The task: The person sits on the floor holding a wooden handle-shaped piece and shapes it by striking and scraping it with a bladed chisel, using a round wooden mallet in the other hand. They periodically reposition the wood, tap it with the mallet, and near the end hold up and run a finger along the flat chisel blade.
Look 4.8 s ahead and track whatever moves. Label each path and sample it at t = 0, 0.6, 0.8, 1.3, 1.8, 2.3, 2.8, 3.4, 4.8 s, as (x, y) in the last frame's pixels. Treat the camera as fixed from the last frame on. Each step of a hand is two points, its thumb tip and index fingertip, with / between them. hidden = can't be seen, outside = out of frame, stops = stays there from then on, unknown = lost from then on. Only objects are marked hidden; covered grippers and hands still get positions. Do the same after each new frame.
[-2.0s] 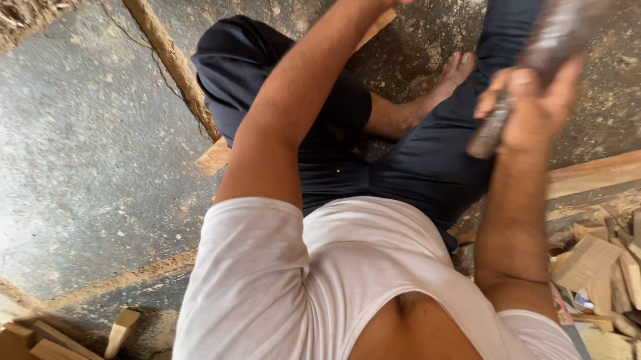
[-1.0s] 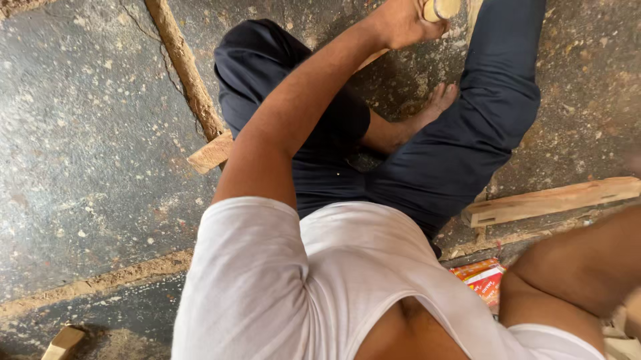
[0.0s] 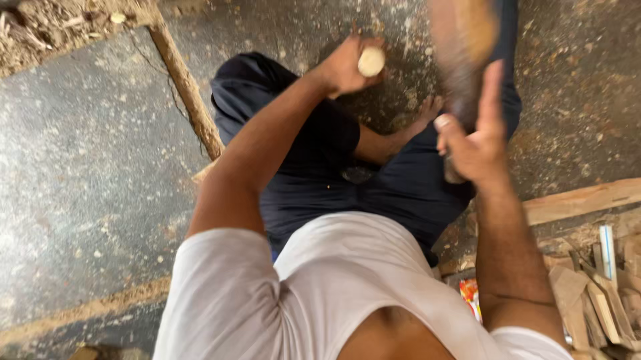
dark wooden club mallet: (463, 80) (434, 86) (410, 107) (412, 99) (414, 93) (388, 135) (411, 150) stops
chisel with pale wooden handle: (369, 63) (364, 66) (397, 26) (391, 30) (371, 52) (335, 91) (383, 106) (429, 99) (419, 99)
wooden bar with mortise slot: (203, 174) (203, 174) (203, 174) (203, 174) (203, 174) (203, 174) (203, 174) (291, 54) (303, 63)
left hand: (391, 69)/(388, 56) (396, 58)/(386, 51) (407, 40)/(398, 33) (409, 32)/(403, 27) unknown
right hand: (452, 119)/(507, 68) (415, 127)/(449, 97) (401, 129)/(424, 104) (402, 125)/(422, 106) (399, 119)/(419, 98) (376, 160)/(396, 127) (372, 124)/(376, 111) (412, 113)/(419, 103) (403, 113)/(410, 98)

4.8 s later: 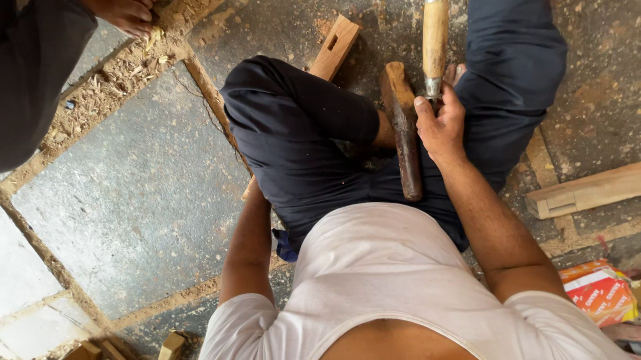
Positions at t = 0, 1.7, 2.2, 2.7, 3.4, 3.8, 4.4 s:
dark wooden club mallet: (404, 130) (401, 124) (437, 82) (375, 11) (421, 21) (439, 15) (388, 35)
chisel with pale wooden handle: (433, 82) hidden hidden (350, 22) (360, 35) (362, 24) hidden
wooden bar with mortise slot: (322, 70) (354, 74) stops
right hand: (417, 99)/(424, 82) (401, 159)/(416, 131) (435, 140)/(443, 85) (365, 34)/(372, 27) (428, 45)/outside (434, 69)/(446, 19) (418, 106)/(435, 45)

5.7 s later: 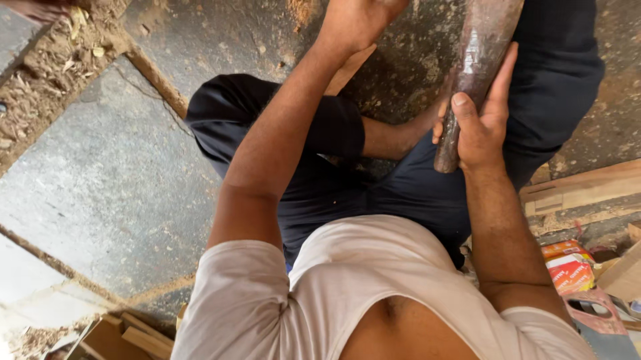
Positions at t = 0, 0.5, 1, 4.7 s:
dark wooden club mallet: (481, 55) (424, 42) (416, 90) hidden
chisel with pale wooden handle: hidden (375, 23) hidden outside
left hand: (401, 4)/(396, 4) (396, 31)/(394, 2) unknown
right hand: (460, 96)/(519, 56) (441, 99)/(493, 11) (407, 129)/(439, 93) (413, 130)/(430, 33)

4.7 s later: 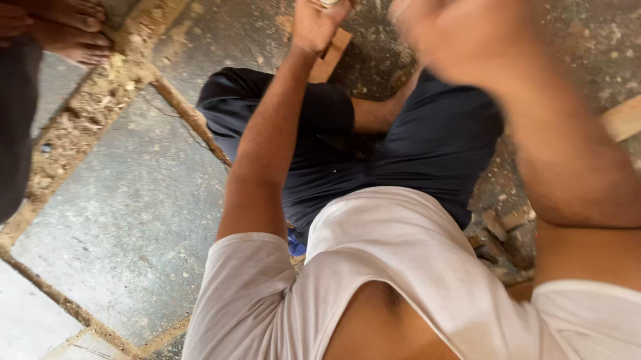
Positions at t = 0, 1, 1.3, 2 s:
dark wooden club mallet: hidden outside (381, 17) (452, 2)
chisel with pale wooden handle: (327, 4) outside outside outside
left hand: (343, 3)/outside (365, 0)/(357, 2) (371, 5)/outside (385, 2)/outside
right hand: (381, 62)/outside (475, 36)/outside (403, 59)/outside (436, 86)/(480, 23)

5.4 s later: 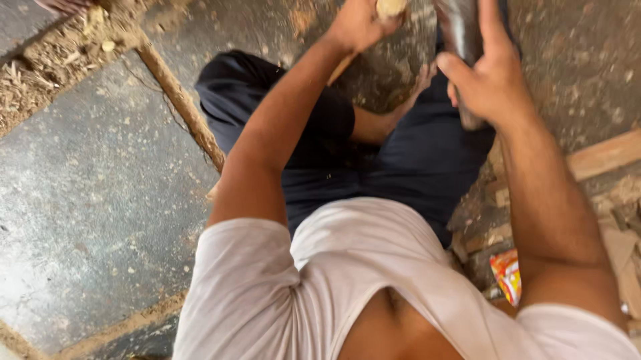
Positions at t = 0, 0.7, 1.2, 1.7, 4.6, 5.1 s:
dark wooden club mallet: (459, 30) (453, 39) (403, 31) (531, 4) hidden (417, 13)
chisel with pale wooden handle: (389, 8) (347, 36) (362, 23) (378, 11) hidden (315, 18)
left hand: (413, 14)/outside (388, 26)/(378, 17) (394, 30)/(394, 6) (392, 29)/(391, 16) unknown
right hand: (444, 62)/outside (442, 78)/(481, 13) (423, 72)/outside (496, 59)/outside unknown

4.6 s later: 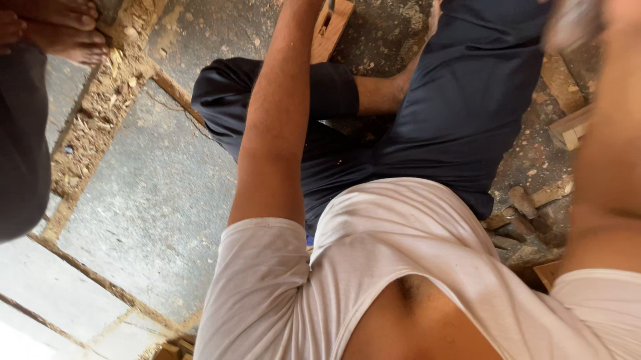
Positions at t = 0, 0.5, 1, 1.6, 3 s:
dark wooden club mallet: hidden outside hidden hidden (451, 25)

